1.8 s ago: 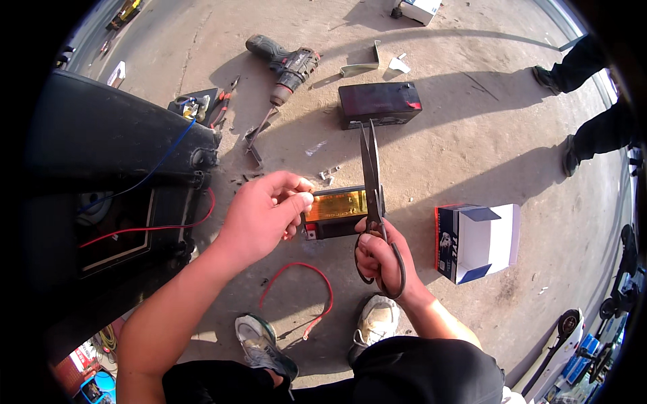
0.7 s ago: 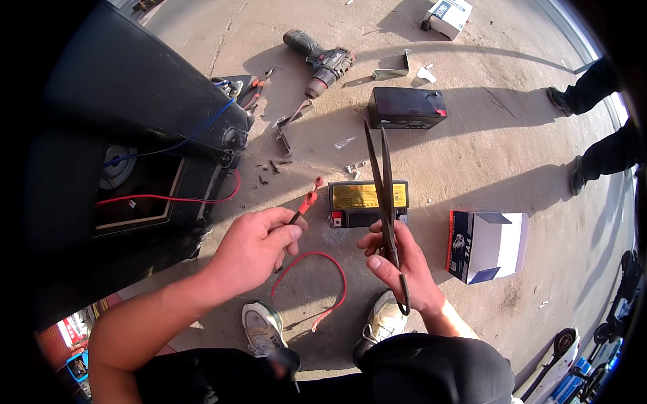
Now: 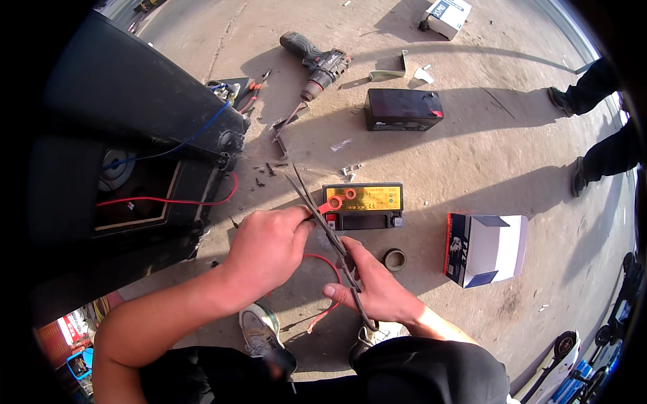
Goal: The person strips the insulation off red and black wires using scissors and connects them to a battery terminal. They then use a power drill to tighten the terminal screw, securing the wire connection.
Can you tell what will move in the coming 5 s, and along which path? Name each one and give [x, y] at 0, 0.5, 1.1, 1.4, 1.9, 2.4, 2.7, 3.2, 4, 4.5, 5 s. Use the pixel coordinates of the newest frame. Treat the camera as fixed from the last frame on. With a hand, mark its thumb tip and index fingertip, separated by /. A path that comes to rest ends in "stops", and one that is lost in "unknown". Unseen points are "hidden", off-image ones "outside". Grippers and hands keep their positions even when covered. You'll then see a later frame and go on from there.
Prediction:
large metal scissors: [337, 243] [347, 237] [366, 226] [361, 228] [359, 237] [359, 241] [361, 236] [359, 243] [446, 204] [417, 222] [417, 222]
short black wire: [309, 215] [252, 210] [326, 186] [325, 190] [335, 208] [336, 209] [334, 212] [330, 217] [323, 185] [317, 223] [312, 257]
red terminal caps: [335, 202] [352, 202] [339, 139] stops
left hand: [309, 225]/[312, 217] [322, 220]/[325, 210] [323, 196]/[327, 190] [331, 207]/[334, 195] [335, 216]/[338, 206] [336, 218]/[339, 207] [336, 216]/[345, 218] [359, 241]/[351, 226] [323, 191]/[332, 189] [328, 263]/[332, 262] [322, 282]/[319, 279]
right hand: [325, 291]/[342, 241] [347, 277]/[345, 253] [355, 261]/[371, 226] [355, 265]/[371, 223] [360, 278]/[369, 243] [356, 279]/[363, 246] [356, 274]/[368, 237] [353, 287]/[353, 259] [437, 218]/[447, 214] [373, 257]/[369, 235] [339, 276]/[342, 283]

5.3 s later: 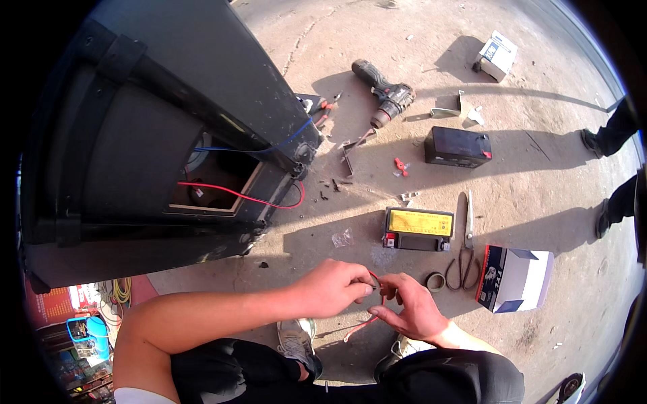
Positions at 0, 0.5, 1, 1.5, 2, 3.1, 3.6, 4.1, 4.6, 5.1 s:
short black wire: [366, 286] [372, 297] [342, 284] [360, 297] [365, 289] [373, 249] stops
left hand: [368, 292]/[368, 289] [363, 298]/[364, 290] [356, 286]/[351, 286] [363, 284]/[364, 273] [372, 276]/[367, 278] [379, 238]/[379, 243] stops
right hand: [379, 298]/[380, 286] [379, 294]/[377, 305] [421, 191]/[417, 188] [424, 223]/[426, 215] [378, 277]/[376, 273] [381, 287]/[379, 282] stops

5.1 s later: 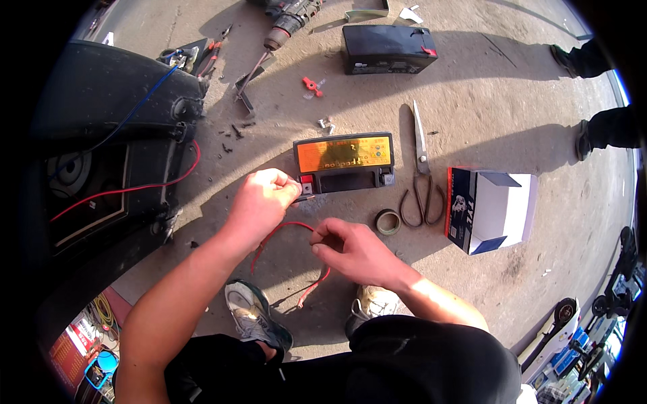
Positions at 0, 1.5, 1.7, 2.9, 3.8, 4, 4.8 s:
short black wire: [298, 201] [299, 204] [298, 209] [296, 209] [296, 210] [297, 211] [271, 198]
silver terminal screw: hidden hidden hidden [326, 129] [326, 129] [326, 129] [346, 151]
left hand: [296, 186]/[293, 191] [298, 192]/[295, 196] [297, 198]/[293, 197] [295, 197]/[291, 197] [294, 200]/[291, 200] [295, 199]/[292, 198] [270, 205]/[273, 205]
right hand: [319, 246]/[319, 239] [357, 101]/[358, 96] [369, 99]/[373, 93] [394, 175]/[393, 180] [392, 188]/[393, 179] [392, 190]/[394, 180] [321, 116]/[318, 115]

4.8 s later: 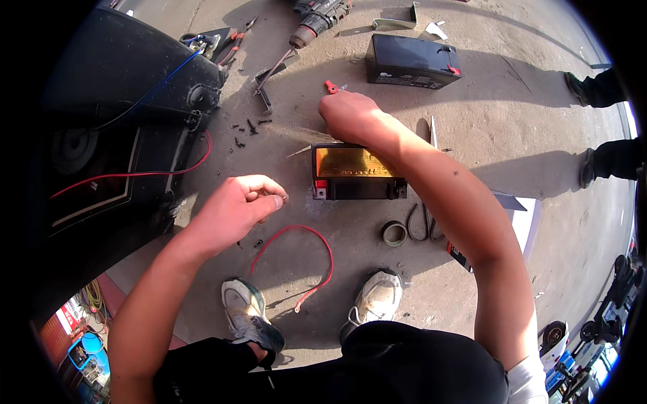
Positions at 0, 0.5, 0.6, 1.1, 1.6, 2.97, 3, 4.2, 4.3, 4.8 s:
short black wire: [282, 199] [260, 239] [306, 189] [306, 192] [312, 190] [318, 191] stops
silver terminal screw: [363, 160] [379, 180] [378, 196] [368, 199] [332, 196] hidden hidden [318, 192] stops
left hand: [281, 206]/[284, 206] [296, 193]/[302, 190] [299, 191]/[307, 188] [299, 194]/[308, 190] [307, 191]/[312, 187] [312, 190]/[319, 187] stops
right hand: [338, 121]/[334, 119] [384, 182]/[383, 170] [383, 201]/[382, 189] [373, 206]/[375, 193] [339, 205]/[339, 191] [332, 205]/[326, 197] [331, 207]/[325, 197] [330, 199]/[330, 190] stops

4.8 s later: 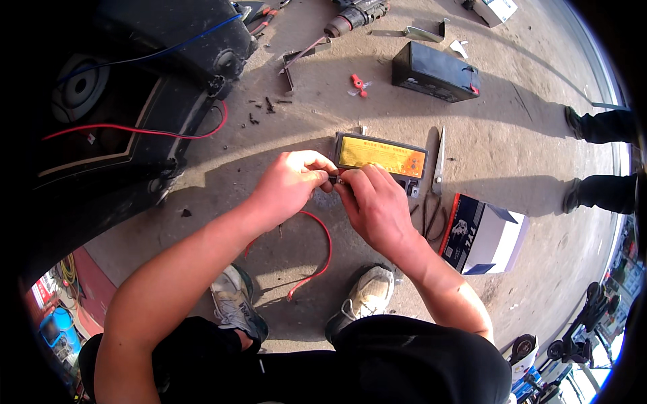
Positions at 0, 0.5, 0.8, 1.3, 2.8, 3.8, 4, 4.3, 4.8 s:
short black wire: [333, 179] [331, 180] [330, 179] [272, 158] [250, 184] stops
loose red wire: [321, 222] [321, 222] [321, 222] [321, 222] [336, 256] [275, 259] [277, 257] [279, 257] [285, 259]
silver terminal screw: [339, 180] [338, 181] [337, 180] hidden hidden hidden hidden [337, 179] [372, 184]
left hand: [326, 176]/[334, 174] [327, 178]/[334, 173] [324, 176]/[330, 172] [268, 161]/[273, 155] [238, 247]/[236, 231] [298, 190]/[302, 191] [315, 179]/[321, 177] [314, 177]/[321, 176] [316, 180]/[318, 183]
right hand: [342, 190]/[346, 180] [342, 189]/[346, 179] [342, 189]/[347, 180] [343, 188]/[346, 178] [393, 230]/[387, 224] [343, 231]/[348, 224] [348, 190]/[357, 176] [341, 190]/[347, 177] [372, 190]/[380, 180]

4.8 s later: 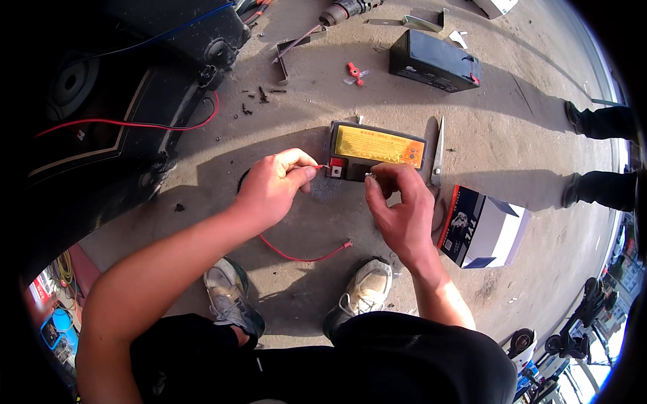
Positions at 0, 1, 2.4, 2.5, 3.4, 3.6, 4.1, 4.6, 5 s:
large metal scissors: [436, 176] [436, 176] [436, 176] [436, 176] [436, 176] [433, 179] [471, 206] [324, 212] [325, 210]
loose red wire: [280, 252] [285, 269] [291, 248] [290, 246] [275, 215] [266, 216] [232, 242] [230, 200] [274, 181]
silver terminal screw: [369, 175] [362, 178] [361, 177] [359, 176] [355, 211] stops
left hand: [311, 171]/[313, 175] [313, 171]/[312, 184] [322, 173]/[322, 178] [320, 174]/[321, 177] [249, 225]/[255, 223] [261, 229]/[267, 223] [270, 197]/[277, 187] [250, 166]/[259, 151] [279, 191]/[283, 189]
right hand: [369, 182]/[377, 171] [362, 183]/[370, 173] [360, 183]/[368, 173] [360, 183]/[367, 173] [381, 223]/[388, 214] [424, 219]/[445, 200] [445, 258]/[437, 214] [322, 291]/[318, 209] [328, 289]/[315, 204]

